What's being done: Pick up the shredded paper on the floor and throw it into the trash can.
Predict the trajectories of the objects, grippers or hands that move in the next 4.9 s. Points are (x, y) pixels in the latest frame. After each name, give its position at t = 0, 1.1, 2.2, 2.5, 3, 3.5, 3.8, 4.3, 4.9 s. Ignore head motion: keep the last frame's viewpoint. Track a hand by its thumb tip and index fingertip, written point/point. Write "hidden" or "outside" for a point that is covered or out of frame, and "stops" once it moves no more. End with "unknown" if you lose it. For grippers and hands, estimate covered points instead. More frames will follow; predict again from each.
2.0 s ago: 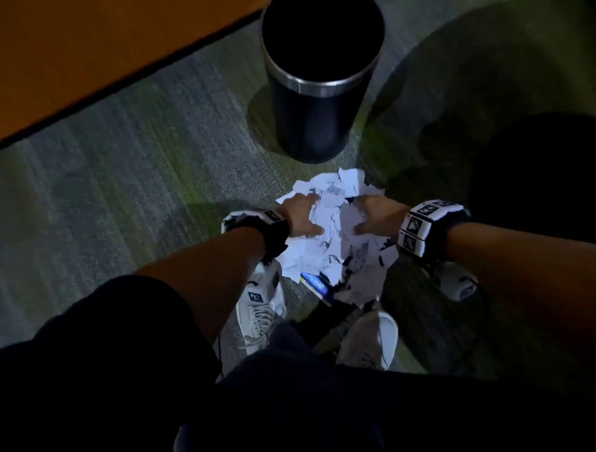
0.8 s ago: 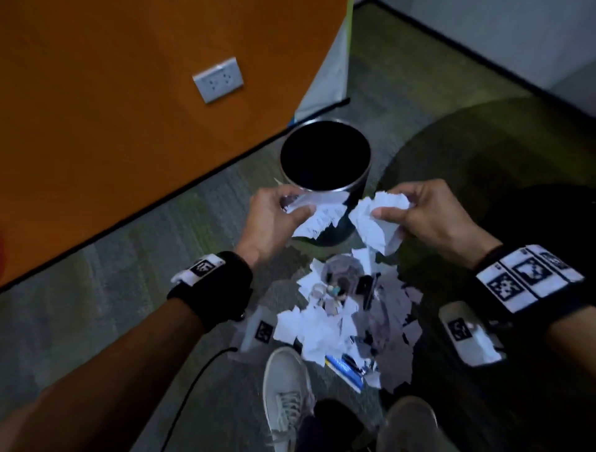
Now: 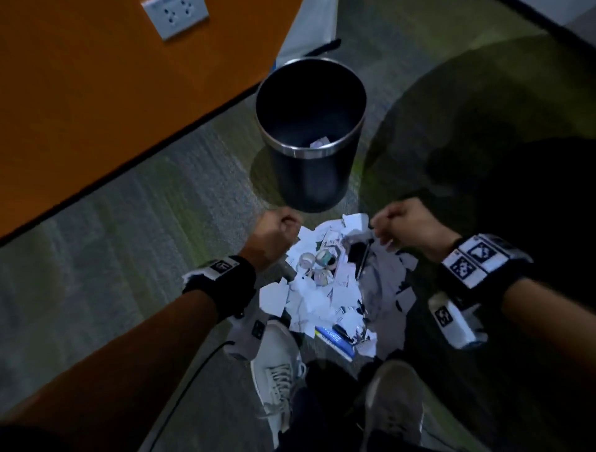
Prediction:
handful of torn paper: hidden (356, 293) (363, 283) (331, 288) (332, 294) (355, 295) (352, 303) (347, 292) (353, 308)
bunch of large paper scraps: (384, 284) (384, 284) (388, 295) (385, 277) (380, 294) (380, 302) (381, 302) (396, 298) (383, 293)
left hand: (297, 226)/(302, 224) (360, 305)/(358, 268) (372, 274)/(372, 276) (334, 276)/(334, 265) (335, 287)/(337, 281) (358, 303)/(351, 254) (347, 290)/(349, 270) (336, 279)/(337, 284) (364, 305)/(345, 295)
right hand: (380, 223)/(378, 230) (367, 296)/(376, 263) (391, 299)/(392, 282) (384, 285)/(395, 244) (378, 286)/(378, 271) (365, 305)/(384, 269) (374, 300)/(379, 286) (383, 298)/(389, 275) (362, 283)/(380, 269)

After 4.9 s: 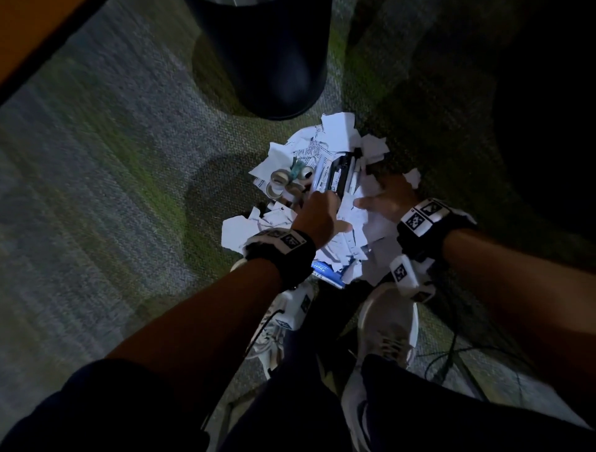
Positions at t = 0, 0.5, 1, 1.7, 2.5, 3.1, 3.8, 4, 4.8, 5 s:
handful of torn paper: (341, 233) (342, 214) (265, 20) hidden hidden hidden hidden hidden hidden hidden
bunch of large paper scraps: (375, 212) (393, 212) (380, 14) hidden hidden hidden hidden hidden hidden hidden
wide clump of paper scraps: hidden hidden (270, 233) (270, 233) (279, 246) (288, 241) (291, 222) (299, 200) outside hidden
left hand: (353, 228)/(330, 220) (353, 213)/(327, 219) outside/(260, 16) outside (253, 239)/(241, 215) (288, 264)/(270, 210) (280, 222)/(274, 212) (290, 201)/(280, 201) outside outside
right hand: (350, 202)/(371, 184) (371, 194)/(389, 199) outside outside (339, 225)/(342, 234) (312, 254)/(308, 229) (302, 215)/(314, 198) (314, 193)/(322, 186) outside outside

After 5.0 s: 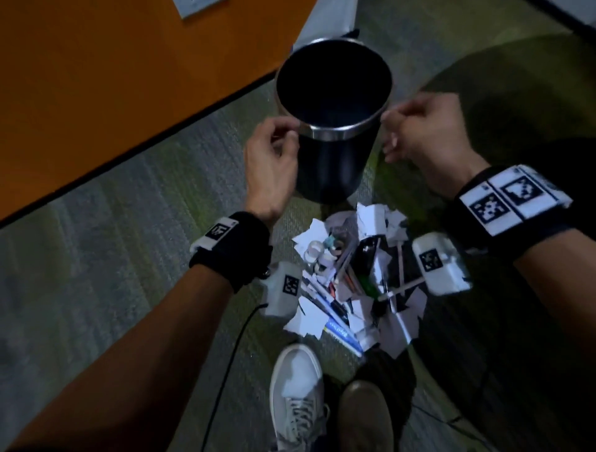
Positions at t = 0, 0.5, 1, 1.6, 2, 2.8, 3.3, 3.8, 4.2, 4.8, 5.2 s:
few white paper scraps: (307, 319) (307, 320) (312, 316) (325, 289) (361, 306) (368, 320) (370, 320) (366, 289) (363, 287) (362, 300) (362, 298)
stack of white paper scraps: (399, 328) (399, 328) (371, 336) (404, 322) (403, 323) (412, 299) (394, 334) (396, 334) (387, 330) (388, 321) (392, 323)
left hand: (288, 136)/(296, 125) (307, 316)/(306, 298) (300, 332)/(314, 313) (325, 293)/(320, 293) (343, 311)/(350, 315) (355, 329)/(370, 313) (361, 321)/(373, 304) (365, 287)/(363, 289) (360, 293)/(354, 289) (356, 310)/(347, 307) (357, 307)/(348, 303)
right hand: (384, 117)/(385, 127) (334, 300)/(334, 307) (364, 344)/(357, 307) (407, 309)/(411, 296) (385, 325)/(409, 308) (401, 300)/(411, 301) (392, 351)/(389, 321) (393, 340)/(405, 324) (387, 326)/(389, 320) (384, 325)/(396, 316) (388, 328)/(399, 329)

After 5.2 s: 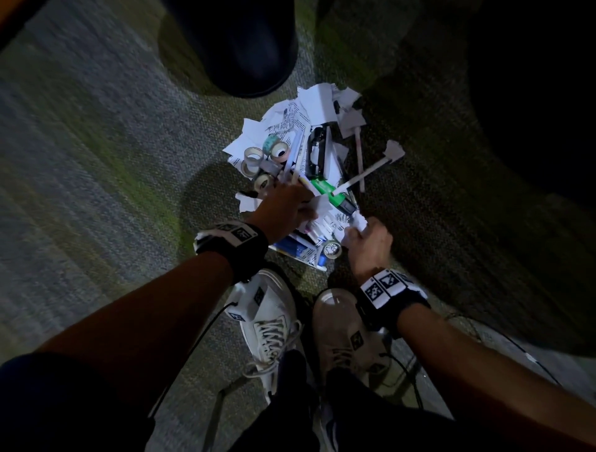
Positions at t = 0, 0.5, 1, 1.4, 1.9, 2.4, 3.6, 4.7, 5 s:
few white paper scraps: (319, 204) (322, 196) (307, 164) outside outside hidden hidden hidden hidden
stack of white paper scraps: (357, 224) (361, 220) (376, 207) outside outside hidden hidden hidden hidden
bunch of pointed paper scraps: (244, 138) (244, 138) (244, 138) (244, 138) (244, 138) (244, 138) (255, 122) outside outside
wad of printed paper scraps: (318, 103) (318, 103) (318, 103) (318, 103) (318, 103) (318, 103) (292, 103) outside outside
left hand: (314, 215)/(304, 213) (320, 209)/(303, 210) (312, 170)/(298, 175) outside outside (225, 130)/(234, 125) (264, 116)/(250, 109) outside outside
right hand: (353, 230)/(365, 228) (353, 229)/(356, 224) (373, 213)/(374, 201) outside outside (347, 121)/(351, 130) (285, 117)/(292, 90) outside outside

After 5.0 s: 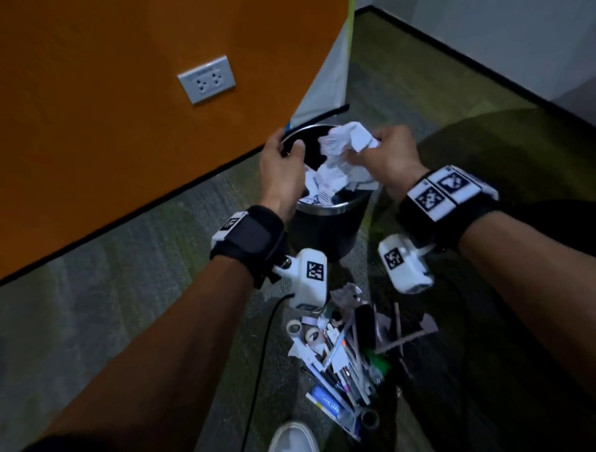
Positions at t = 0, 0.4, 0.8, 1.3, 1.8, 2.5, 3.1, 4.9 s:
black stapler: (365, 326) (365, 326) (365, 326) (365, 326) (365, 326) (388, 329) (307, 292) (299, 295)
wad of printed paper scraps: (346, 154) (328, 205) hidden hidden hidden hidden hidden hidden
small printed paper scraps: hidden (346, 296) (346, 296) (346, 296) (346, 296) (346, 296) (346, 296) (351, 313)
handful of printed paper pieces: hidden hidden hidden (422, 321) (421, 320) (422, 345) (380, 320) (366, 316)
left hand: (299, 141)/(283, 130) (294, 221)/(300, 219) (337, 313)/(338, 315) (344, 335)/(347, 331) (354, 345)/(356, 342) (382, 356)/(386, 307) (315, 311)/(299, 274) (343, 322)/(341, 306)
right hand: (339, 153)/(353, 148) (364, 194)/(363, 199) (393, 317)/(394, 325) (396, 343)/(403, 344) (416, 336)/(421, 333) (420, 342)/(416, 350) (383, 320)/(391, 314) (361, 324)/(367, 315)

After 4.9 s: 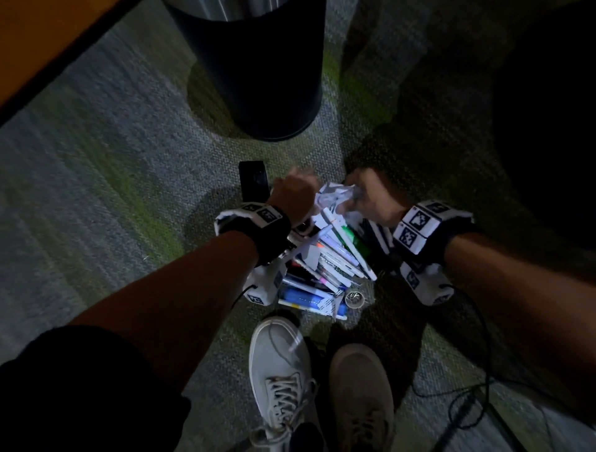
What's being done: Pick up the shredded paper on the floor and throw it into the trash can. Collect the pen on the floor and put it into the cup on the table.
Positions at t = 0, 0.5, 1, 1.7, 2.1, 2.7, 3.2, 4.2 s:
small printed paper scraps: (323, 196) (303, 163) outside hidden hidden hidden hidden hidden
handful of printed paper pieces: (342, 196) (361, 166) outside hidden hidden hidden hidden hidden
small folded paper scrap: hidden hidden hidden hidden (235, 134) (227, 146) (278, 208) (266, 208)
small jagged paper scrap: hidden hidden (294, 168) (294, 168) (297, 171) (324, 179) (345, 205) (351, 209)
left hand: (315, 207)/(311, 190) (300, 167)/(296, 158) outside (236, 128)/(249, 133) (234, 147)/(219, 140) (232, 158)/(231, 160) (278, 216)/(279, 210) (266, 216)/(257, 224)
right hand: (336, 207)/(344, 195) (356, 170)/(363, 156) outside (342, 155)/(346, 162) (298, 189)/(306, 164) (322, 193)/(324, 185) (341, 226)/(352, 213) (346, 222)/(351, 215)

